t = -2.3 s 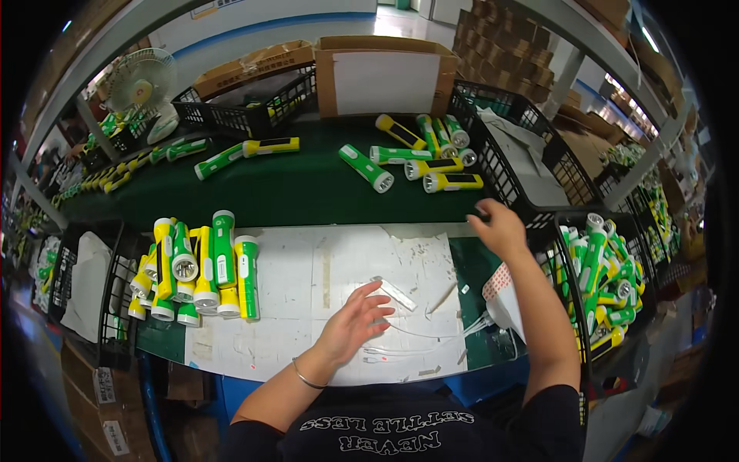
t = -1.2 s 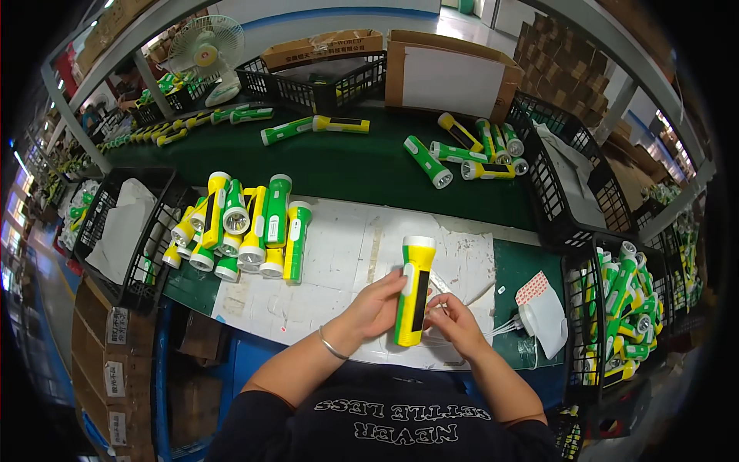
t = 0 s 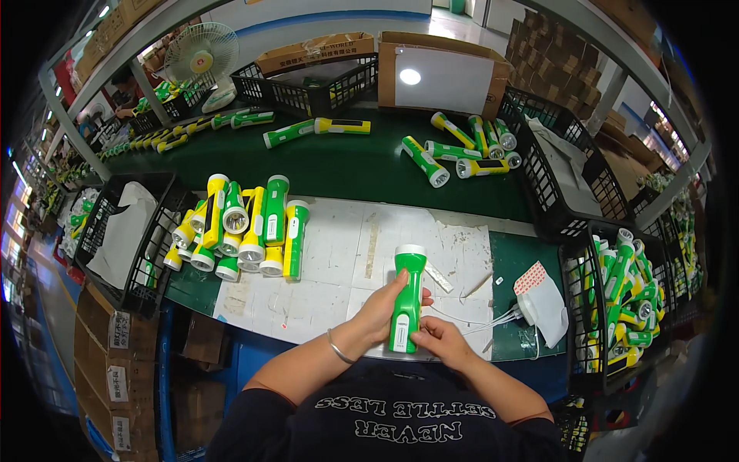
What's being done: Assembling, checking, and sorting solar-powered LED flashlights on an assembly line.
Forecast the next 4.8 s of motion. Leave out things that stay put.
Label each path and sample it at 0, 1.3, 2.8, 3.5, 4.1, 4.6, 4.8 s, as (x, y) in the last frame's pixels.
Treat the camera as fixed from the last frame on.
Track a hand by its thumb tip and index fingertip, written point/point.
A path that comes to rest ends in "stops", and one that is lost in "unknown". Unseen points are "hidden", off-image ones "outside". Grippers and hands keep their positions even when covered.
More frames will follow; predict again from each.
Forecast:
green and yellow flashlight: (406, 299) (416, 325) (406, 293) (411, 298) (400, 294) (412, 285) (413, 283)
white multi-head charging cable: (462, 321) (462, 321) (462, 321) (462, 321) (433, 320) (438, 313) (438, 315)
left hand: (403, 273)/(420, 284) (433, 273)/(439, 273) (400, 268)/(409, 264) (371, 313)/(378, 290) (396, 321)/(391, 290) (408, 315)/(402, 278) (404, 310)/(398, 271)
right hand: (413, 333)/(408, 333) (393, 360)/(393, 370) (404, 330)/(429, 332) (442, 314)/(444, 274) (418, 294)/(428, 278) (430, 293)/(429, 292) (431, 293)/(430, 294)

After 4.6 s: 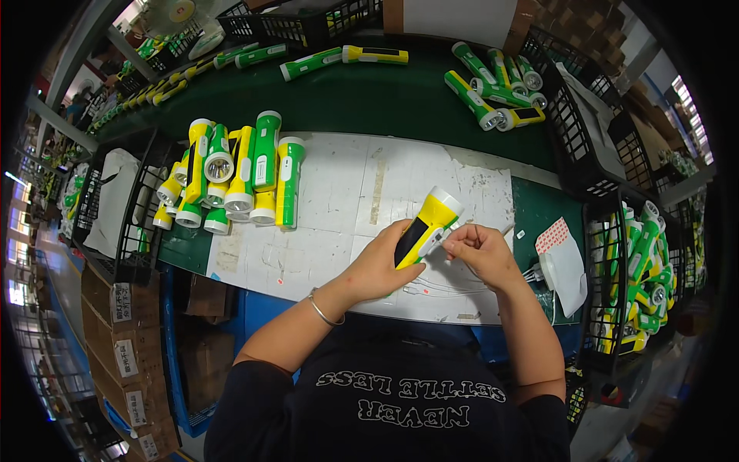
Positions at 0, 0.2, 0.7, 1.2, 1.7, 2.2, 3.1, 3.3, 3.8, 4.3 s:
green and yellow flashlight: (425, 231) (426, 229) (429, 231) (430, 211) (658, 289) hidden hidden hidden hidden hidden
green and yellow flashlight: (520, 117) (520, 117) (520, 117) (520, 117) (520, 117) (525, 114) (411, 232) (409, 245) (418, 246) (405, 237)
thin metal pick: hidden hidden hidden hidden hidden hidden (455, 216) (443, 250) (431, 269) hidden
left hand: (420, 270)/(414, 224) (416, 263)/(409, 217) (418, 262)/(413, 220) (441, 247)/(436, 208) unknown
right hand: (446, 245)/(444, 243) (447, 245)/(446, 245) (445, 241)/(446, 245) (426, 280)/(437, 251) (645, 297)/(648, 305) (545, 141)/(544, 121) (457, 225)/(454, 212) (444, 263)/(442, 248) (436, 276)/(443, 275) (404, 313)/(426, 310)

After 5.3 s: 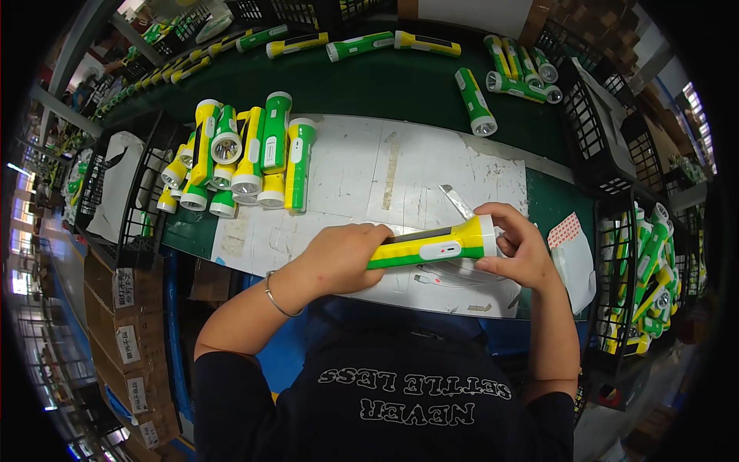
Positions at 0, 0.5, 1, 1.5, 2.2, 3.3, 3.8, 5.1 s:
green and yellow flashlight: (433, 245) (418, 221) (443, 219) (448, 199) (691, 250) hidden hidden hidden
green and yellow flashlight: (475, 102) (475, 102) (475, 102) (475, 102) (475, 102) (438, 251) (428, 236) (447, 277)
white multi-head charging cable: (468, 277) (456, 273) (468, 269) (496, 283) stops
thin metal pick: hidden hidden (476, 227) hidden hidden (495, 203) (479, 254) hidden
left hand: (381, 272)/(387, 242) (416, 261)/(411, 219) (430, 252)/(425, 205) (453, 237)/(447, 197) (447, 229)/(454, 206) (432, 216)/(451, 223) (427, 204)/(444, 216) (457, 238)/(464, 240)
right hand: (474, 274)/(475, 215) (439, 244)/(445, 239) (456, 237)/(457, 240) (442, 271)/(455, 236) (656, 240)/(670, 241) (486, 207)/(481, 199) (458, 262)/(461, 255) (421, 301)/(415, 306)

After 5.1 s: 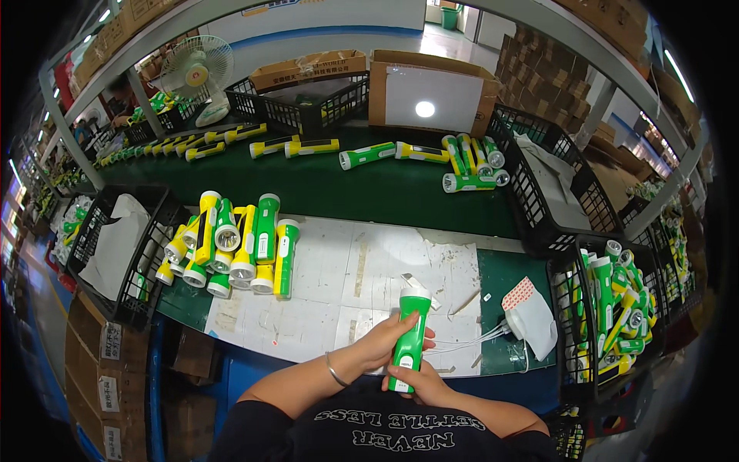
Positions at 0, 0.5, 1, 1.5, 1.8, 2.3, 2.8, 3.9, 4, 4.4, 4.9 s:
green and yellow flashlight: (409, 341) (398, 312) (380, 309) (388, 320) (400, 319) (394, 323) (388, 301) (574, 263) (626, 278) (613, 268) hidden
white multi-head charging cable: (456, 343) (456, 343) (456, 343) (456, 343) (456, 343) (456, 343) (424, 335) (444, 339) stops
left hand: (416, 311)/(425, 314) (404, 291)/(407, 287) (361, 266)/(389, 280) (404, 306)/(400, 294) (403, 332)/(402, 301) (373, 348)/(375, 321) (389, 329)/(380, 291) (398, 299)/(401, 273) (401, 300)/(406, 278) (407, 300)/(411, 285) (377, 288)/(380, 277)
right hand: (391, 365)/(387, 371) (423, 338)/(429, 336) (401, 404)/(412, 397) (414, 322)/(439, 328) (419, 329)/(421, 288) (422, 334)/(421, 291) (413, 317)/(414, 315) (551, 296)/(556, 291) (606, 297)/(609, 302) (602, 254)/(615, 248) (442, 200)/(455, 187)

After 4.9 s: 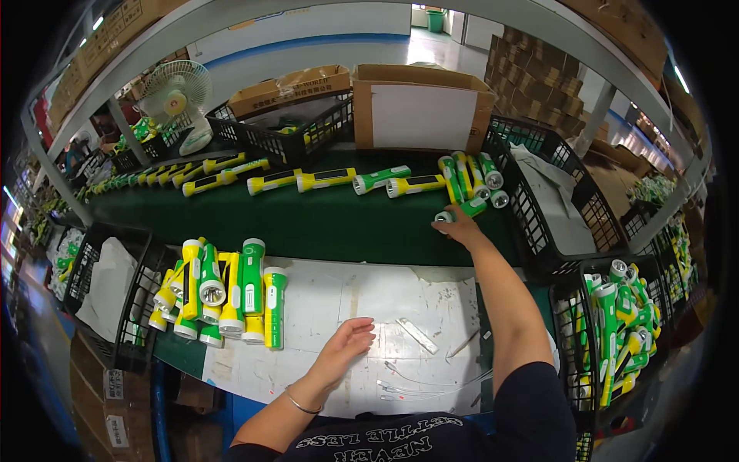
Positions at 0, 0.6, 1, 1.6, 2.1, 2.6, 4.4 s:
green and yellow flashlight: (461, 211) (396, 386) (377, 361) (383, 363) (384, 361) (366, 353) (377, 352)
white multi-head charging cable: (433, 385) (433, 385) (433, 385) (433, 385) (433, 385) (433, 385) (407, 392)
thin metal pick: hidden hidden hidden (404, 378) (403, 382) (382, 442) hidden
left hand: (365, 339)/(368, 324) (403, 382)/(417, 363) (374, 336)/(392, 343) (376, 335)/(399, 351) (384, 341)/(395, 343) (344, 322)/(379, 330) (376, 384)/(366, 351)
right hand: (431, 228)/(444, 210) (440, 372)/(416, 349) (419, 383)/(421, 354) (406, 393)/(411, 384) (411, 385)/(413, 382) (389, 439)/(401, 436) (392, 367)/(398, 357)

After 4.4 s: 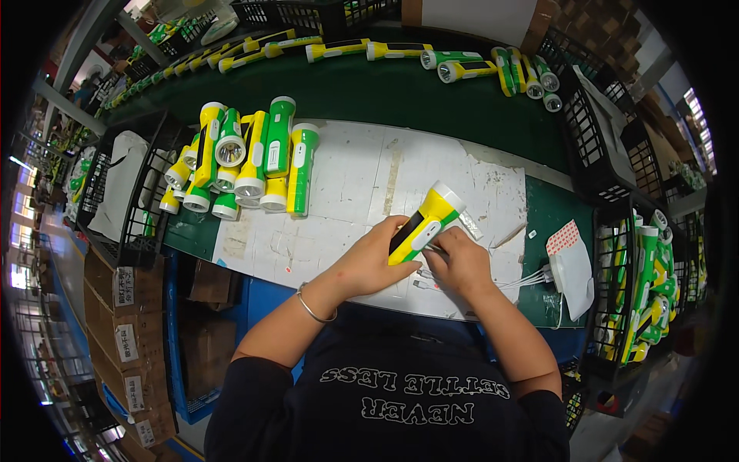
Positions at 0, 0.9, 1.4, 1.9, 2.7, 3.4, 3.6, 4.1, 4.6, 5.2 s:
green and yellow flashlight: (423, 226) (445, 217) (430, 208) (446, 280) (433, 250) (461, 237) (639, 218) (667, 258) hidden hidden
green and yellow flashlight: (468, 70) (468, 70) (468, 70) (468, 70) (468, 70) (468, 70) (468, 70) (468, 70) (480, 80) (484, 214)
white multi-head charging cable: (450, 282) (463, 276) (474, 279) (474, 279) (474, 279) (474, 279) (474, 279) (474, 279) (474, 279) hidden
left hand: (414, 268)/(408, 227) (433, 248)/(423, 211) (424, 239)/(411, 198) (442, 306)/(460, 277) (445, 228)/(452, 229) (427, 206)/(456, 205) (412, 198)/(443, 192) (432, 210)/(452, 204) (402, 203)/(417, 194) (435, 231)/(432, 176)
right hand: (432, 253)/(440, 243) (464, 229)/(463, 233) (471, 242)/(469, 234) (489, 232)/(479, 228) (489, 249)/(470, 259) (462, 288)/(467, 282) (616, 253)/(611, 257) (659, 247)/(668, 255) (441, 104)/(456, 83) (477, 238)/(480, 181)

